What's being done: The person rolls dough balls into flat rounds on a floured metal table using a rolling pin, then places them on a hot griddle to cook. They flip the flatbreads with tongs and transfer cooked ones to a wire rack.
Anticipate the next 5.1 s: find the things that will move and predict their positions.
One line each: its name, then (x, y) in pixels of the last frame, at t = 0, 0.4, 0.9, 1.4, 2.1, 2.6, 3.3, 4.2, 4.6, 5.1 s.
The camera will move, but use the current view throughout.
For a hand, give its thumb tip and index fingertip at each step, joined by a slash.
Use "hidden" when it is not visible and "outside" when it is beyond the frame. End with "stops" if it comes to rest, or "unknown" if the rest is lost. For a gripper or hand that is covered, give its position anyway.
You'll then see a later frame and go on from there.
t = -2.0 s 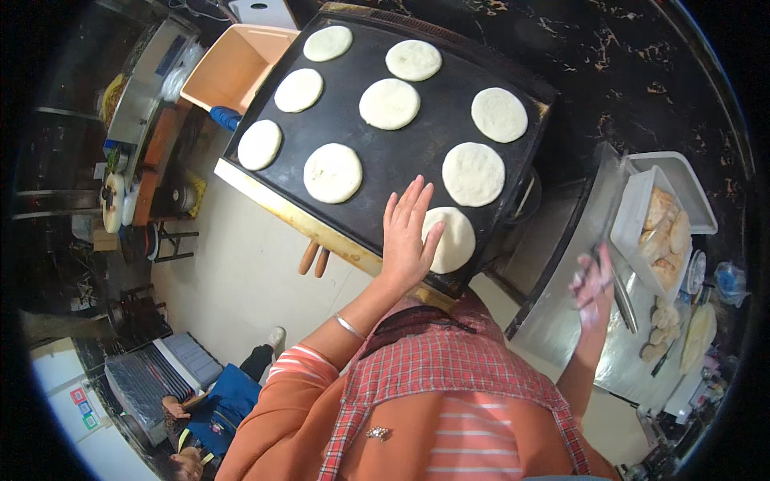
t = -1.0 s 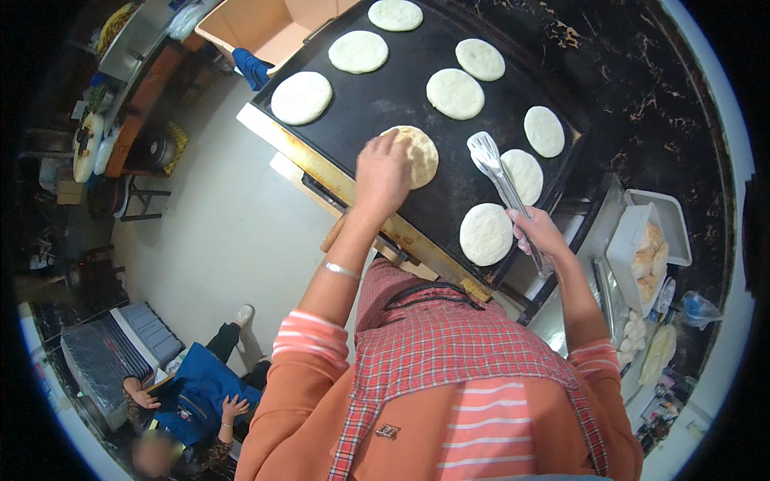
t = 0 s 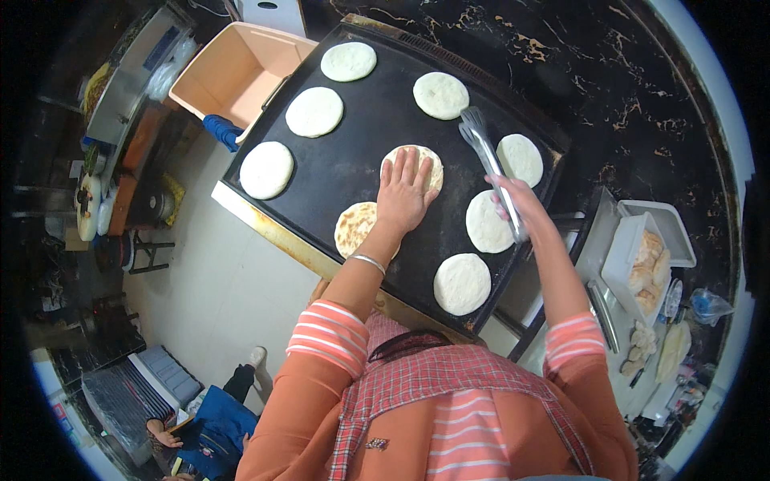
round flatbread: (440, 95) (443, 115) (452, 124) (456, 122) stops
round flatbread: (348, 61) (348, 61) (348, 61) (348, 61) (390, 73) (390, 73) (390, 73) (390, 73) (400, 80) (410, 89)
round flatbread: (314, 112) (314, 112) (314, 112) (314, 112) (303, 115) (345, 129) (345, 129) (366, 135) stops
round flatbread: (266, 170) (266, 170) (266, 170) (266, 170) (266, 170) (266, 170) (322, 182) (321, 189) stops
metal tongs: (493, 172) (495, 157) (562, 194) (406, 100) (379, 144) (389, 170) (419, 198) (560, 246) (572, 266) (574, 263)
left hand: (435, 190)/(426, 158) (402, 143)/(381, 117) (476, 139)/(476, 113) (398, 234)/(380, 200) (315, 271)/(300, 244) (265, 294)/(249, 276) (276, 227)/(266, 209) (384, 144)/(381, 115) (417, 97)/(409, 72) unknown
right hand: (491, 178)/(494, 189) (520, 197)/(529, 161) (553, 227)/(558, 207) (403, 103)/(407, 114) (380, 156)/(392, 162) (420, 201)/(420, 166) (460, 238)/(459, 184) (546, 299)/(571, 267) (555, 314)/(583, 286) (555, 312)/(584, 285)

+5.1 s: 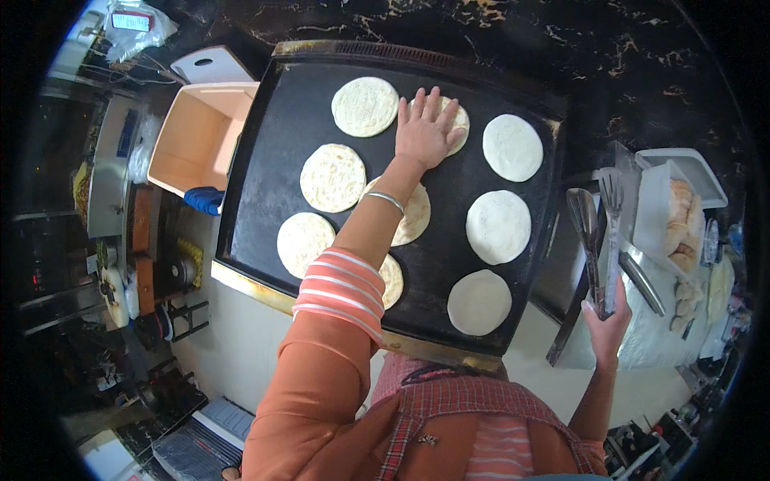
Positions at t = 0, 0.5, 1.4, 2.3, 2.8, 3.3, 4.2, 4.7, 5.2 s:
round flatbread: (385, 283) (385, 283) (385, 283) (366, 275) (378, 245) (400, 255) stops
round flatbread: (399, 210) (399, 210) (424, 188) stops
round flatbread: (332, 178) (332, 178) (333, 182) (351, 174) stops
metal tongs: (599, 247) (626, 267) (635, 257) (636, 247) (639, 232) (647, 238) (639, 252) (662, 228) (649, 218)
oven drawer with wooden handle: (339, 342) (339, 342) (339, 342) (339, 342) (339, 342) (339, 342) (339, 342) (339, 342) (338, 324)
right hand: (587, 306)/(615, 270) (603, 305)/(627, 280) (610, 299)/(633, 274) (610, 285)/(629, 262) (612, 273)/(633, 248) (615, 277)/(637, 250) (611, 296)/(633, 269) (652, 264)/(664, 255) (668, 257)/(677, 242)

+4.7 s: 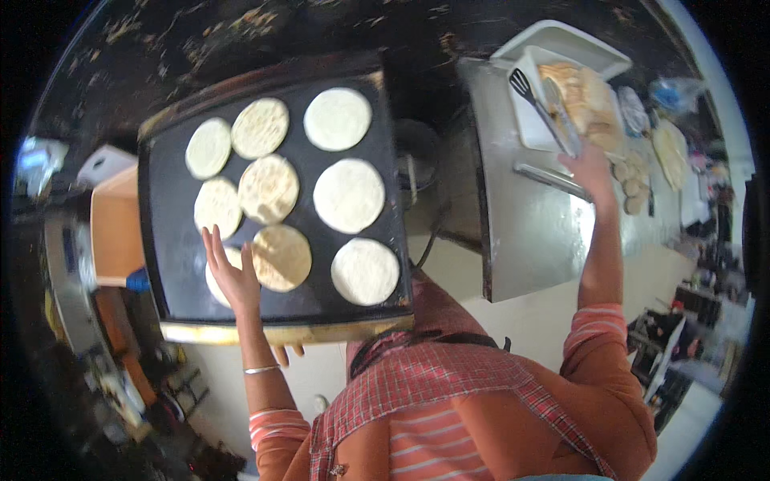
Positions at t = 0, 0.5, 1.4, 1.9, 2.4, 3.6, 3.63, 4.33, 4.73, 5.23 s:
metal tongs: (549, 117) (528, 114) stops
oven drawer with wooden handle: (280, 355) (279, 339) (285, 332) (265, 332) (313, 355) stops
piece of dough: hidden hidden hidden (641, 242) (618, 200) (571, 224) (571, 225) (567, 234) (567, 213) (558, 209)
left hand: (243, 243)/(213, 224) (294, 334)/(267, 337) (291, 330)/(274, 326) (252, 336)/(234, 341) (423, 311)/(418, 298) (559, 202)/(545, 182) (557, 206)/(546, 185) (558, 231)/(550, 211) (564, 227)/(553, 230) (556, 199)/(545, 187)
right hand: (561, 157)/(575, 143) (579, 144)/(583, 124) (528, 272)/(523, 253) (557, 263)/(560, 248) (622, 195)/(617, 201) (578, 172)/(576, 156) (580, 170)/(578, 154) (587, 218)/(604, 197) (576, 217)/(586, 189) (555, 259)/(556, 224)

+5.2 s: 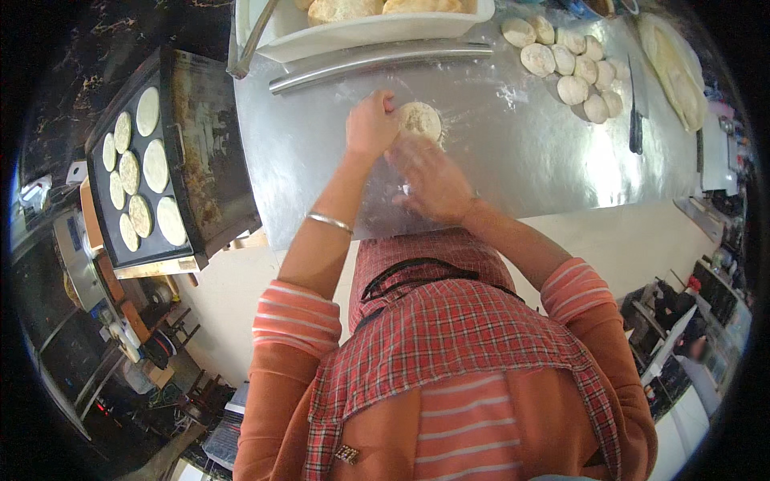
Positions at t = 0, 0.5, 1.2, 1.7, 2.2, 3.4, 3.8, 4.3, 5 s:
piece of dough: (416, 126) (379, 131) (447, 134) (412, 163) (365, 172) (355, 162) (355, 173) (359, 155) (334, 154)
steel rolling pin: (380, 60) (380, 60) (380, 60) (380, 60) (380, 61) (369, 176) (360, 187) (367, 168) (345, 162)
left hand: (401, 112)/(389, 99) (389, 129)/(366, 128) (438, 122)/(437, 101) (452, 156)/(444, 115) (366, 161)/(351, 139) (310, 180)/(292, 159) (331, 180)/(310, 148) (351, 138)/(328, 112) (297, 142)/(272, 123)
right hand: (400, 198)/(390, 149) (489, 144)/(514, 106) (461, 152)/(464, 116) (490, 168)/(511, 135) (428, 80)/(422, 47) (408, 186)/(413, 154) (381, 178)/(396, 134) (396, 168)/(397, 133) (364, 137)/(380, 99)

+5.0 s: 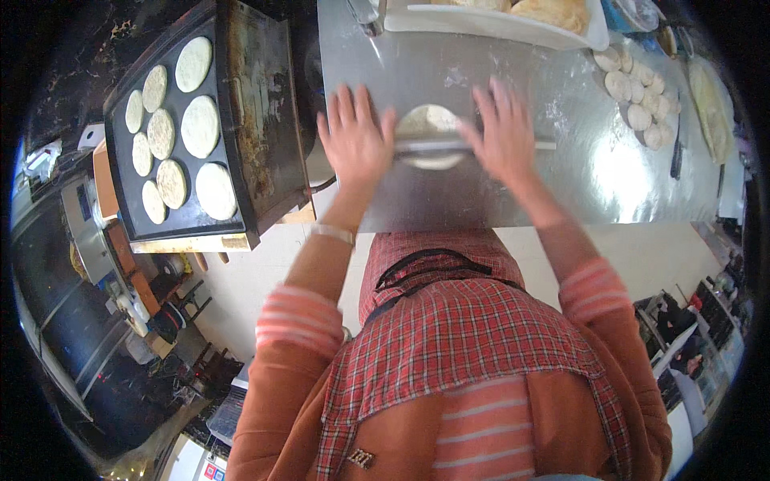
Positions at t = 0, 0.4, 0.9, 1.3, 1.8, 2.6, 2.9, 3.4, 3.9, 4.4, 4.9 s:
piece of dough: (431, 137) (429, 112) (443, 148) (439, 152) (440, 149) (424, 163) (420, 150) (425, 162) (425, 158) (425, 149) (422, 163)
steel rolling pin: (442, 148) (438, 111) (452, 199) (442, 181) (441, 172) (440, 192) (421, 136) (435, 191) (432, 184) (435, 172) (437, 207)
left hand: (387, 118)/(358, 93) (379, 73)/(349, 51) (432, 128)/(416, 119) (391, 173)/(371, 153) (404, 152)/(383, 124) (391, 176)/(379, 168) (362, 92)/(329, 76) (421, 150)/(389, 128) (384, 177)/(361, 154) (406, 158)/(377, 127) (387, 179)/(380, 172)
right hand: (462, 125)/(481, 90) (453, 73)/(477, 46) (495, 198)/(487, 180) (468, 177)/(476, 144) (461, 165)/(481, 122) (480, 196)/(476, 172) (443, 101)/(467, 64) (475, 197)/(472, 174) (463, 184)/(472, 151) (464, 170)/(472, 139) (475, 201)/(469, 185)

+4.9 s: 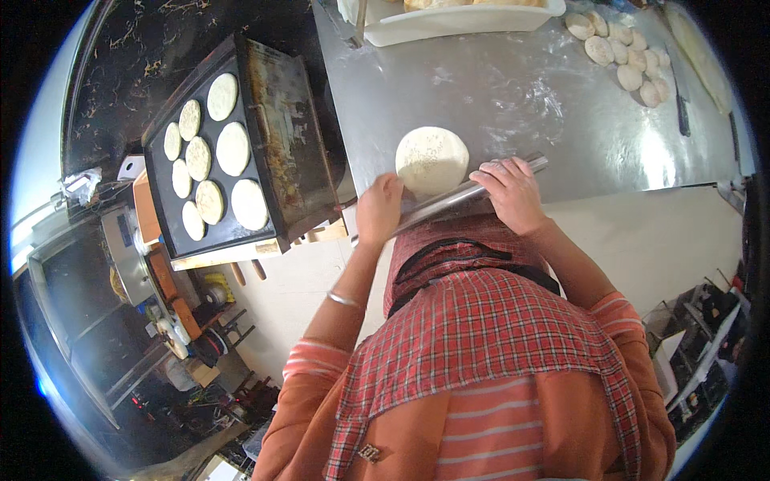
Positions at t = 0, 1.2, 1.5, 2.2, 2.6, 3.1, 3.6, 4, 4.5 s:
metal tongs: (359, 22) (359, 22) (359, 22) (359, 22) (359, 22) (359, 22) (359, 22) (359, 22) (331, 14)
piece of dough: (432, 161) (376, 126) (409, 67) (476, 88) (429, 84) stops
steel rolling pin: (450, 200) (481, 215) (510, 225) (513, 223) (526, 224) (534, 192) (520, 93) stops
white tub of baked flatbreads: (455, 16) (455, 16) (455, 16) (455, 16) (455, 16) (455, 16) (455, 16) outside outside
left hand: (401, 179)/(395, 175) (370, 112)/(360, 110) (445, 61)/(429, 54) (459, 96)/(448, 90) (446, 208)/(433, 159) (544, 116)/(546, 79) (365, 71)/(334, 51) (391, 81)/(365, 52) (472, 52)/(466, 35)
right hand: (486, 189)/(477, 174) (525, 220)/(519, 203) (549, 241)/(551, 223) (555, 226)/(549, 209) (564, 224)/(560, 210) (580, 201)/(574, 182) (577, 119)/(570, 83) (537, 22)/(546, 12) outside

